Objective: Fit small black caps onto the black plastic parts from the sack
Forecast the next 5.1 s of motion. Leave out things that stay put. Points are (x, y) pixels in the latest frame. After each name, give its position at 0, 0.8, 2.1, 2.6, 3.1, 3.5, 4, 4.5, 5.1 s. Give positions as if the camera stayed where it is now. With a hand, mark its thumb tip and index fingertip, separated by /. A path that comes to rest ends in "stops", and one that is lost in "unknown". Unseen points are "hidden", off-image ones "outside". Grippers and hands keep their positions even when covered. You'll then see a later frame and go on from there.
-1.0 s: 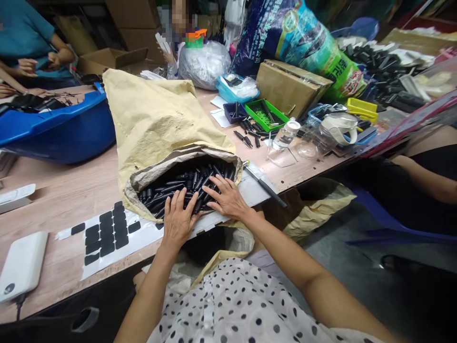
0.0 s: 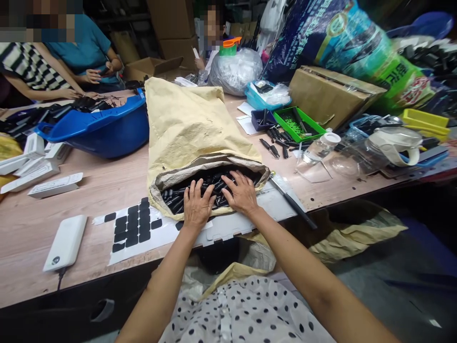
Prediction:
black pen-shaped plastic part: hidden hidden hidden (225, 206) (223, 209) (225, 213) (223, 221) stops
left hand: (212, 195)/(212, 185) (215, 201)/(206, 183) (215, 208)/(205, 190) (219, 213)/(215, 207) (221, 211)/(220, 206) (224, 216)/(224, 212) (222, 223)/(222, 220) stops
right hand: (222, 189)/(221, 177) (223, 186)/(223, 174) (221, 189)/(222, 174) (247, 187)/(244, 176) (275, 189)/(274, 183) stops

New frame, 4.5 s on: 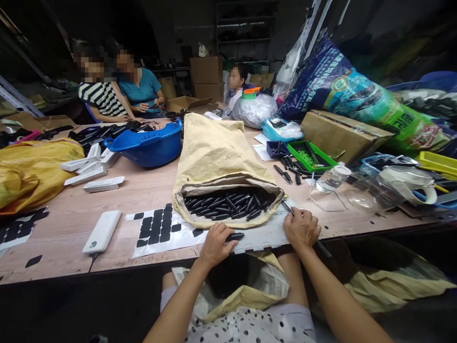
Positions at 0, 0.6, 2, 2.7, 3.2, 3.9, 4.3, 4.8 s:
small hammer with black handle: (303, 225) (303, 223) (276, 261) (268, 265) (317, 230) (311, 225) stops
black pen-shaped plastic part: hidden hidden hidden hidden hidden hidden (211, 214) (228, 232)
left hand: (235, 241)/(234, 235) (234, 239)/(234, 234) (233, 237)/(233, 232) (233, 237)/(232, 233) (235, 235)/(232, 232) (239, 288)/(239, 287) (218, 213)/(218, 211) (227, 234)/(227, 230)
right hand: (291, 213)/(290, 209) (290, 213)/(290, 209) (270, 254)/(263, 249) (258, 251)/(247, 235) (307, 217)/(304, 212) (302, 213)/(302, 209) stops

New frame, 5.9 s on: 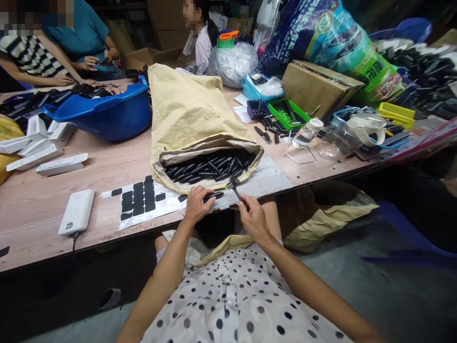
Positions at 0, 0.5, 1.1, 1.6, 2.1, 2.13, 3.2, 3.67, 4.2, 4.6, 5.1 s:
small hammer with black handle: (248, 207) (243, 209) (246, 207) (286, 178) (286, 181) (286, 181) (286, 181) (286, 181) (284, 181) (282, 185) (245, 215)
black pen-shaped plastic part: (214, 195) (214, 198) (216, 197) (215, 196) (224, 207) (224, 208) (231, 227) (230, 223) (215, 196) stops
left hand: (213, 197)/(215, 193) (213, 196)/(215, 194) (214, 201)/(216, 195) (213, 198)/(215, 194) (219, 207)/(221, 205) (219, 208)/(222, 206) (224, 224)/(228, 224) (226, 223)/(228, 218) (213, 198)/(215, 194) stops
right hand: (240, 201)/(236, 194) (237, 203)/(230, 191) (240, 203)/(235, 192) (282, 173)/(280, 167) (221, 212)/(225, 208) (221, 214)/(226, 210) (231, 230)/(240, 232) (230, 228)/(241, 229) (276, 177)/(281, 173) (274, 183)/(275, 180) (237, 207)/(228, 195)

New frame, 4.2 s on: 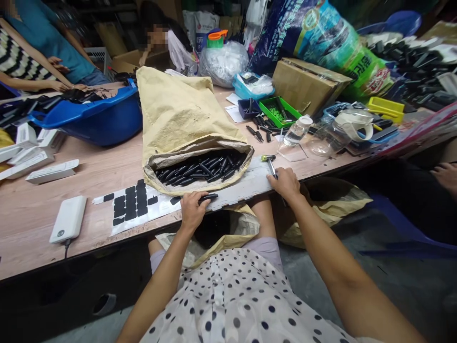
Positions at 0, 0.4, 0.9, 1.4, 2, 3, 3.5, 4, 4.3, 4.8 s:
small hammer with black handle: (277, 179) (273, 183) (237, 216) (237, 211) (240, 209) (240, 207) (232, 213) (231, 212) (235, 212) (276, 178)
right hand: (269, 175)/(275, 171) (266, 182)/(268, 179) (231, 207)/(221, 196) (232, 206)/(222, 193) (235, 206)/(227, 192) (234, 206)/(227, 192) (227, 210)/(217, 197) (226, 210)/(216, 196) (229, 207)/(221, 194) (271, 172)/(268, 169)

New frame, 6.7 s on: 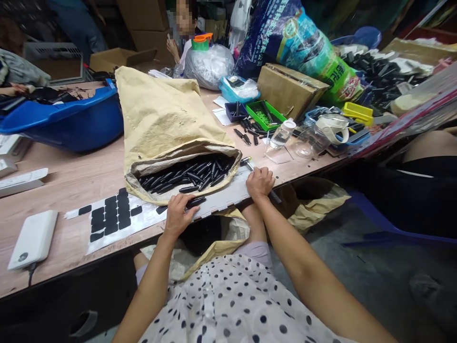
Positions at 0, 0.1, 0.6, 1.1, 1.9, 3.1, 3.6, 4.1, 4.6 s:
small hammer with black handle: (260, 179) (261, 180) (260, 180) (259, 180) (265, 184) (262, 182) (264, 179) (224, 218) (228, 220)
black pen-shaped plastic part: (196, 202) (195, 202) (194, 203) (193, 203) (184, 206) (195, 202) stops
left hand: (196, 204)/(195, 197) (195, 204)/(193, 198) (193, 203)/(192, 202) (193, 203)/(190, 202) (117, 144)/outside (194, 198)/(189, 196) (198, 208)/(195, 204) stops
right hand: (253, 173)/(252, 172) (253, 173)/(252, 172) (252, 173)/(252, 171) (252, 173)/(251, 171) (255, 175)/(255, 173) (254, 175)/(254, 172) (260, 176)/(257, 173) (214, 213)/(204, 203) (217, 211)/(206, 203)

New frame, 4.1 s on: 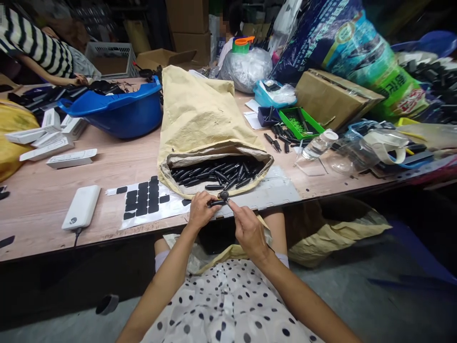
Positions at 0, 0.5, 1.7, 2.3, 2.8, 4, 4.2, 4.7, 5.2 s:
small hammer with black handle: (245, 220) (248, 223) (284, 189) (284, 190) (286, 189) (246, 222) (248, 217) (277, 199) (279, 203)
black pen-shaped plastic part: hidden hidden (213, 187) (210, 186) (217, 200) (216, 200) (216, 198) (222, 181) (141, 77)
left hand: (218, 206)/(217, 202) (217, 206)/(218, 202) (237, 241)/(237, 229) (208, 190)/(209, 186) (215, 204)/(215, 198) (214, 203)/(216, 200) (213, 202)/(213, 199) (214, 185)/(208, 180) (174, 128)/(166, 121)
right hand: (236, 214)/(226, 201) (238, 212)/(227, 202) (278, 179)/(275, 175) (277, 179)/(276, 174) (279, 179)/(276, 175) (236, 211)/(226, 201) (240, 207)/(231, 195) (270, 191)/(266, 182) (269, 191)/(266, 183)

